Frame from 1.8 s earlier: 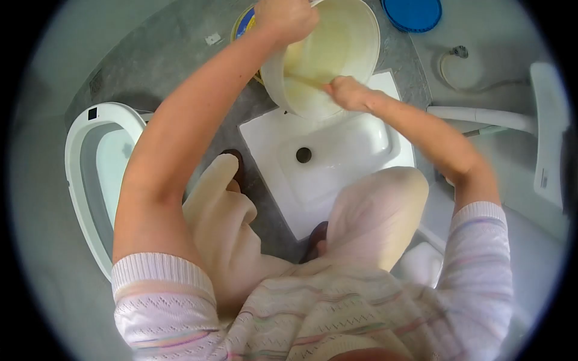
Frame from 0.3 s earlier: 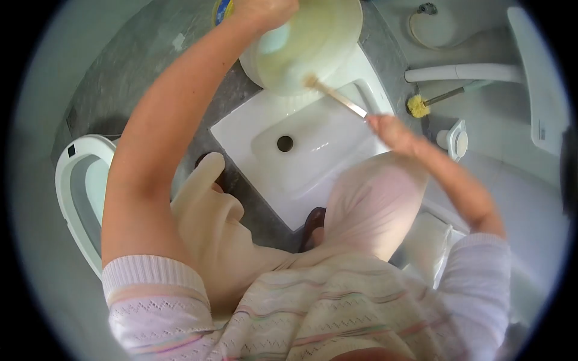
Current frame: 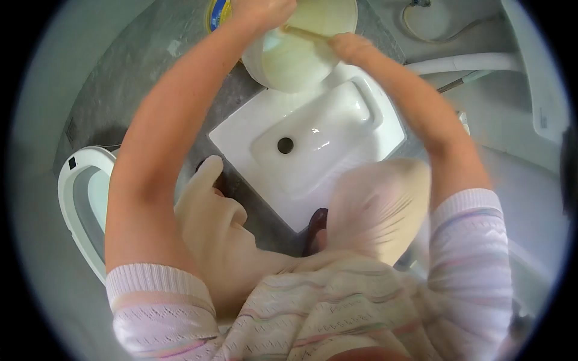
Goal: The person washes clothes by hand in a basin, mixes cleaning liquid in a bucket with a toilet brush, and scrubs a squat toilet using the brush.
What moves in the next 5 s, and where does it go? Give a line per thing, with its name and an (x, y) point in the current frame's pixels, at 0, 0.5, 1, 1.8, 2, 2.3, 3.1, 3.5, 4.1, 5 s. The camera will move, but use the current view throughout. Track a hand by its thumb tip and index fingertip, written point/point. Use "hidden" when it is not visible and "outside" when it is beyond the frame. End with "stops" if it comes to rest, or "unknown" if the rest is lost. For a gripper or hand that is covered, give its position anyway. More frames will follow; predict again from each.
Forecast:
white and yellow plastic bucket: (296, 36) (294, 25) (299, 25) (303, 27) (293, 24) (294, 28) (298, 24) (310, 18) (315, 24) (307, 19)
white toilet brush with gold handle: (310, 35) (380, 66) (396, 119) (389, 110) (398, 133) (400, 150) (378, 132) (408, 122) (489, 165) (482, 155)
right hand: (337, 47)/(335, 50) (407, 92)/(410, 100) (402, 139)/(400, 148) (393, 130)/(389, 142) (400, 153)/(395, 163) (402, 165)/(397, 177) (393, 145)/(392, 158) (419, 138)/(421, 148) (495, 169)/(499, 174) (479, 109)/(477, 106)

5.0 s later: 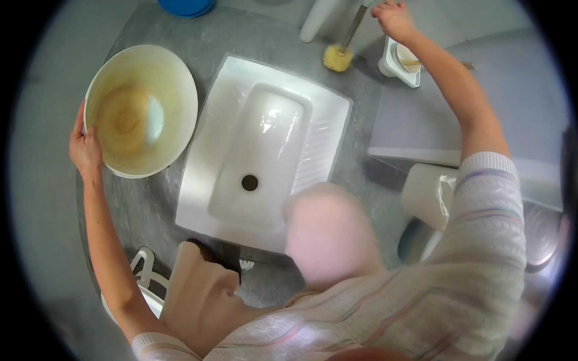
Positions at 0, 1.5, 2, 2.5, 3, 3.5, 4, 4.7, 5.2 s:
white and yellow plastic bucket: (140, 111) (116, 120) (113, 123) (115, 128) (121, 147) (130, 189) (127, 194) (112, 169) (114, 176)
white toilet brush with gold handle: (424, 63) (441, 65) (303, 100) (293, 141) (287, 157) (236, 157) (245, 150) (245, 143) (243, 120)
left hand: (90, 118)/(84, 101) (81, 161)/(78, 153) (83, 159)/(78, 151) (85, 158)/(82, 151) (81, 157)/(77, 150) (83, 197)/(79, 190) (83, 206)/(77, 195) (93, 204)/(87, 196) (206, 130)/(208, 136)
right hand: (382, 18)/(378, 16) (462, 65)/(471, 72) (332, 103)/(339, 101) (315, 131)/(318, 132) (307, 143)/(313, 139) (260, 149)/(274, 150) (267, 134)/(281, 133) (270, 143)/(283, 145) (250, 146)/(250, 146)

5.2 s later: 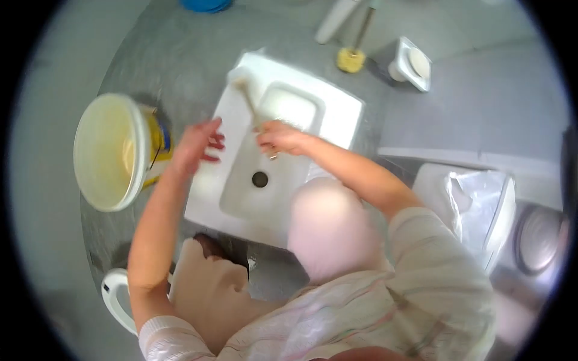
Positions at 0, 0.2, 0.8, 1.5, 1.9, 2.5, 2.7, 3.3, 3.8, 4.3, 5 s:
white toilet brush with gold handle: (253, 113) (241, 131) (219, 142) (215, 140) (228, 141) (240, 166) (239, 172) (237, 163) (236, 166) (236, 173) (234, 160)
white brush holder cup: (411, 65) (411, 65) (409, 64) (402, 44) (275, 133) (284, 146) (291, 132) (403, 55) (432, 53) (418, 60) (385, 84)
left hand: (213, 119)/(216, 126) (242, 126)/(246, 137) (222, 141)/(225, 145) (216, 149)/(216, 152) (214, 162)/(214, 155) (219, 183)/(223, 181) (218, 187)/(221, 185) (217, 176)/(219, 175) (215, 179)/(219, 177) (219, 189)/(222, 186) (234, 172)/(237, 171)
right hand: (257, 140)/(258, 140) (260, 145)/(259, 146) (409, 64)/(409, 61) (406, 45)/(404, 38) (281, 120)/(283, 117) (285, 121)/(278, 129) (300, 112)/(291, 117) (399, 60)/(404, 55) (431, 70)/(434, 69) (417, 63)/(421, 63) (298, 89)/(303, 99)

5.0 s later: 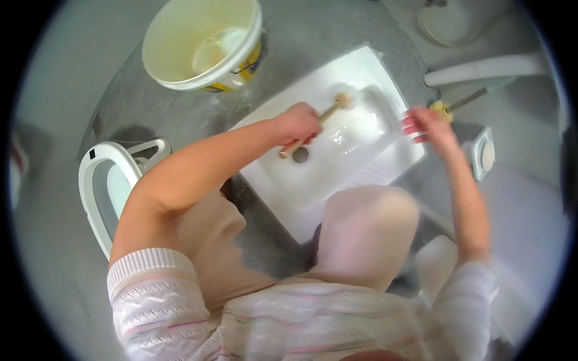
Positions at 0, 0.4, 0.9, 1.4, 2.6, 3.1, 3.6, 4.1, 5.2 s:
white and yellow plastic bucket: (202, 43) (202, 43) (220, 43) (212, 36) (198, 56) (191, 67) (192, 64) (194, 64) (254, 75)
white toilet brush with gold handle: (319, 121) (339, 80) (246, 20) (216, 64) (149, 136) (149, 136) (149, 136) (149, 136) (231, 86)
left hand: (318, 131)/(318, 132) (309, 77)/(308, 65) (167, 67)/(166, 72) (105, 234)/(110, 237) (106, 175)/(110, 160) (121, 186)/(129, 173) (150, 224)/(148, 226) (131, 115)/(131, 109) (191, 83)/(177, 65)
right hand: (417, 108)/(410, 118) (344, 81)/(334, 88) (256, 14)/(254, 22) (217, 46)/(223, 48) (166, 30)/(163, 19) (163, 43)/(161, 33) (164, 36)/(165, 29) (171, 34)/(166, 21) (288, 76)/(278, 69)

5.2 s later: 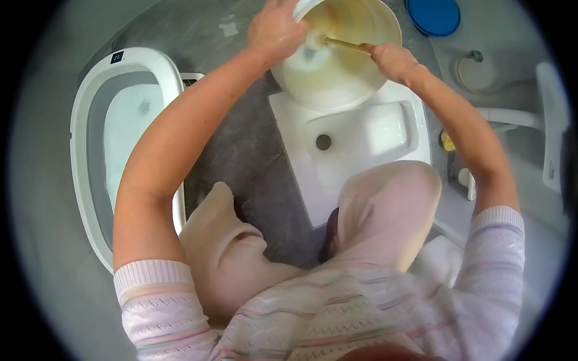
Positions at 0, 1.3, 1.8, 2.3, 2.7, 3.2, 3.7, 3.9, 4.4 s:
white and yellow plastic bucket: (336, 50) (355, 50) (361, 52) (364, 44) (357, 53) (360, 58) (359, 56) (361, 56) (365, 56)
white toilet brush with gold handle: (347, 45) (362, 56) (368, 69) (455, 116) (420, 149) (421, 139) (437, 156) (449, 149) (436, 159)
left hand: (308, 19)/outside (320, 8)/outside (335, 7)/outside outside outside outside outside outside outside
right hand: (379, 63)/(366, 54) (381, 67)/(372, 58) (392, 79)/(379, 69) (451, 159)/(451, 145) (423, 161)/(419, 152) (430, 158)/(423, 152) (444, 171)/(440, 162) (454, 164)/(450, 154) (444, 173)/(438, 163)

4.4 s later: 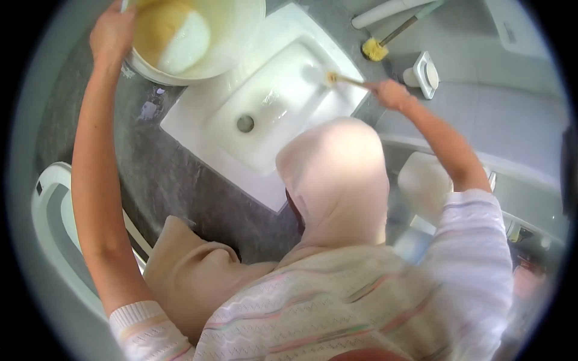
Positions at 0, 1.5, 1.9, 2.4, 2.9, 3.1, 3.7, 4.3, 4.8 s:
white and yellow plastic bucket: (193, 32) (190, 37) (185, 40) (176, 43) (172, 47) (172, 45) (155, 44) (147, 48) (145, 42)
white toilet brush with gold handle: (352, 82) (344, 114) (350, 94) (341, 104) (343, 101) (344, 102) (347, 92) (357, 112) (354, 140)
left hand: (133, 3)/outside (125, 7)/(119, 1) (121, 12)/(116, 6) (120, 10)/(114, 7) (113, 17)/(109, 15) (107, 21)/(103, 20) (91, 33)/(95, 38) (91, 53)/(92, 56) (90, 62)/(92, 63)
right hand: (378, 90)/(365, 82) (356, 144)/(357, 133) (360, 121)/(360, 108) (357, 119)/(353, 108) (363, 119)/(359, 108) (360, 121)/(359, 108) (363, 113)/(355, 107) (360, 135)/(362, 126) (359, 155)/(361, 145)

